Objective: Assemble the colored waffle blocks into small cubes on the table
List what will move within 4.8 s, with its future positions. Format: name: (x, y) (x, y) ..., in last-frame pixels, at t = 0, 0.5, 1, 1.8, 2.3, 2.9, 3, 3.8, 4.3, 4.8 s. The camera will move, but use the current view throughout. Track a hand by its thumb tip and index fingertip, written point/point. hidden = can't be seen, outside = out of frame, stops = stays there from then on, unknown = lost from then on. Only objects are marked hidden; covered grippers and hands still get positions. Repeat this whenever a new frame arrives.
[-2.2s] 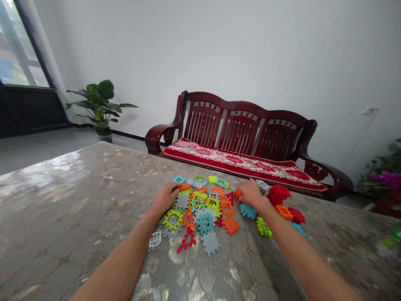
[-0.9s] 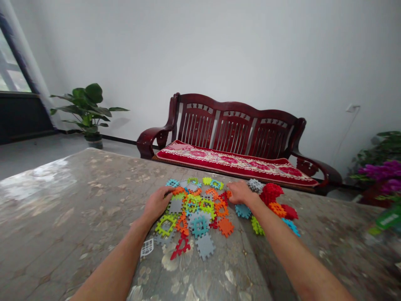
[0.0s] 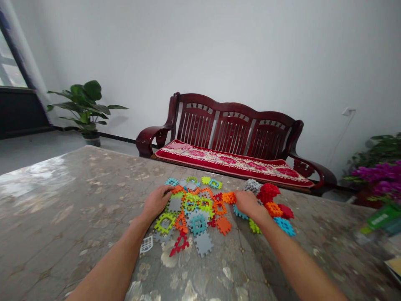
orange waffle block: (229, 198) (222, 198) (223, 195) (226, 190) (236, 223) (229, 228) (228, 227) (231, 226) (229, 226) (250, 215)
right hand: (239, 198)/(236, 197) (230, 199)/(223, 195) (220, 197)/(227, 188) (226, 196)/(223, 185) (235, 231)/(231, 208) (230, 241)/(232, 210) (230, 239)/(231, 210) (237, 237)/(232, 208) (232, 236)/(230, 209) (249, 224)/(247, 201)

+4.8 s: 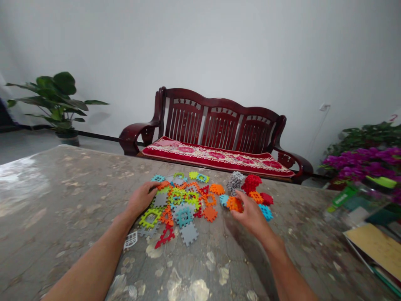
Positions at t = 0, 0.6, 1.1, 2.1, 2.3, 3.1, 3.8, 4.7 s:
orange waffle block: (234, 204) (257, 194) (253, 196) (256, 195) stops
right hand: (232, 212)/(231, 192) (258, 199)/(256, 184) (248, 196)/(244, 186) (218, 196)/(212, 187) (216, 196)/(211, 185) (215, 195)/(215, 186) (214, 188)/(212, 183) (220, 186)/(214, 182)

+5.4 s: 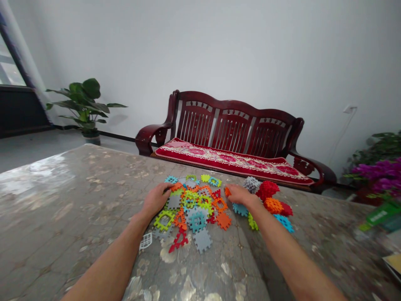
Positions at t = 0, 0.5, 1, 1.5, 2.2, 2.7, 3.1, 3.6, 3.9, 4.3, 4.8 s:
orange open-frame waffle block: (221, 205) (221, 205) (217, 203) (216, 204) (216, 205) (216, 203) (217, 203) (219, 205) (227, 195) (233, 189) (232, 191)
right hand: (229, 197)/(223, 188) (233, 196)/(224, 193) (222, 204)/(217, 195) (219, 207)/(217, 192) (216, 208)/(212, 203) (217, 211)/(213, 199) (218, 209)/(215, 198) (216, 209)/(216, 195) (226, 199)/(226, 184) (237, 193)/(232, 179) (235, 192)/(229, 183)

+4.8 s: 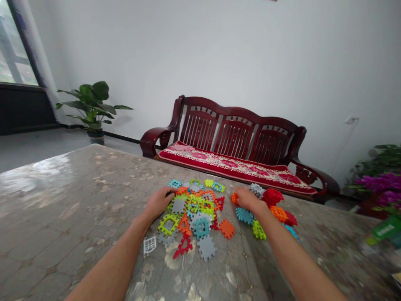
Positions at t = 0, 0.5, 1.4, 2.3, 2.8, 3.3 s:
orange waffle block: (235, 200) (234, 199) (236, 202) (230, 203) (231, 203) (250, 199)
orange open-frame waffle block: (235, 197) (234, 197) (237, 199) (230, 201) (231, 201) (250, 196)
right hand: (239, 198)/(232, 189) (239, 204)/(232, 198) (241, 207)/(235, 200) (234, 200)/(226, 193) (237, 201)/(228, 190) (251, 197)/(248, 188)

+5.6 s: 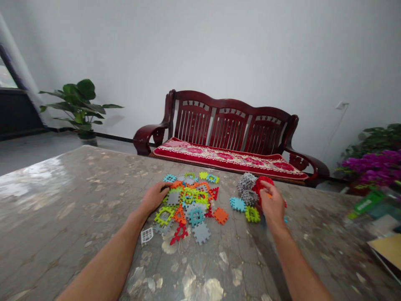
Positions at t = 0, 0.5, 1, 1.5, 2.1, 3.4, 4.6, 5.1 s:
solid gray waffle block: (174, 198) (175, 199) (182, 200) (182, 200) (182, 200) (178, 195) hidden hidden
left hand: (168, 189)/(173, 186) (176, 187)/(178, 183) (172, 184)/(174, 179) (169, 186)/(167, 178) (172, 190)/(176, 188) (176, 189)/(172, 192) (172, 190)/(175, 188) (173, 191)/(176, 189)

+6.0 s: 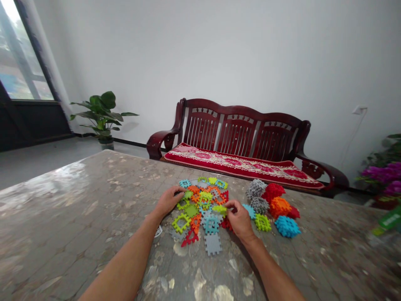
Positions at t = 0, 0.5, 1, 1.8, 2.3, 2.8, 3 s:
lime green open-frame waffle block: (220, 209) (221, 213) (236, 210) (264, 219) hidden hidden hidden
right hand: (229, 211)/(226, 208) (224, 221)/(223, 204) (239, 218)/(237, 201) (272, 226)/(267, 216) (255, 218)/(251, 213) (253, 216)/(248, 215) (251, 214)/(248, 213)

